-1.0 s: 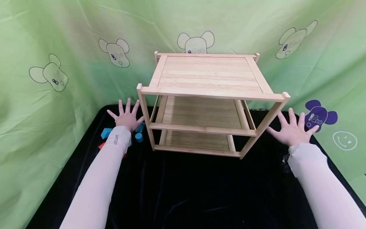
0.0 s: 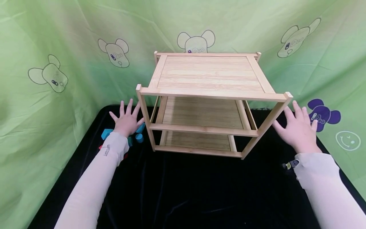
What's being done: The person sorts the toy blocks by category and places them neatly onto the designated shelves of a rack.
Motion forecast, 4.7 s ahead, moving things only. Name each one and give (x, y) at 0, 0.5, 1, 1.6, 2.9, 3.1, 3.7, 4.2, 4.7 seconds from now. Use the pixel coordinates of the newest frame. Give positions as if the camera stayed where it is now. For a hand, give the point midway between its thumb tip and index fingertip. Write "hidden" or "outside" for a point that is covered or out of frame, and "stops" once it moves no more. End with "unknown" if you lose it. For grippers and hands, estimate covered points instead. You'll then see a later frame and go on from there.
left hand: (152, 110) (150, 111) (147, 117) (147, 121) (150, 133) (150, 134) (150, 135) stops
right hand: (288, 109) (293, 103) (304, 97) (305, 96) (298, 97) stops

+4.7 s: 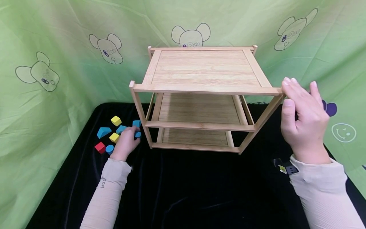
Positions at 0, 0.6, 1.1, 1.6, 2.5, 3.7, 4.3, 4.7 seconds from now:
blue cylinder block: (138, 135) (139, 134) (138, 134) (137, 133) (134, 130) (133, 128) (136, 128) (139, 129)
left hand: (149, 134) (150, 134) (150, 133) (148, 133) (146, 129) (145, 127) (148, 127) (152, 128)

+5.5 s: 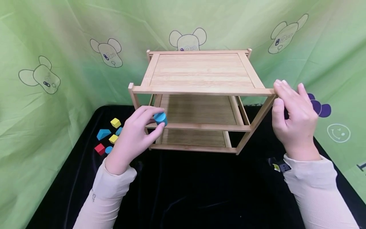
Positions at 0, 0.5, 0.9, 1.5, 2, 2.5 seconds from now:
blue cylinder block: (161, 119) (178, 109) (192, 106) (211, 95) (223, 87) (235, 81)
left hand: (173, 118) (190, 108) (205, 105) (225, 97) (237, 89) (249, 81)

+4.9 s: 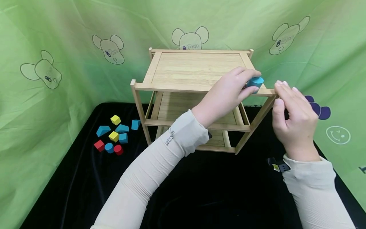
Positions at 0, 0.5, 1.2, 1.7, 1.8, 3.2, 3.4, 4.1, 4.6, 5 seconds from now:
left hand: (269, 82) (269, 82) (258, 85) (243, 92) (240, 94) (168, 117) (159, 120) (142, 128) (134, 135) (133, 140)

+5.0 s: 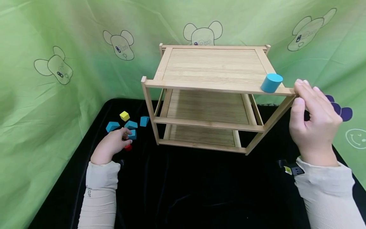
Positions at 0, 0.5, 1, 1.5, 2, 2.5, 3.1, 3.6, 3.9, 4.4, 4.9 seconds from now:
red cylinder block: (128, 148) (128, 148) (128, 148) (128, 146) (129, 145) (132, 143) (133, 143) (135, 142) (137, 140) (142, 138) (145, 137)
left hand: (142, 138) (142, 141) (140, 141) (138, 143) (138, 144) (143, 144) (145, 144) (147, 143) (149, 142) (153, 139) (157, 138)

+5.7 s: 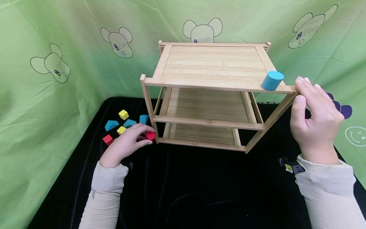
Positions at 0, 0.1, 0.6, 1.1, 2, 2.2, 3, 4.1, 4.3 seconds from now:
red cylinder block: (150, 136) (152, 136) (156, 137) (161, 137) (172, 136) (175, 137) (185, 125) (201, 103) (204, 99)
left hand: (163, 137) (164, 137) (168, 138) (173, 138) (185, 138) (187, 139) (197, 125) (213, 104) (217, 100)

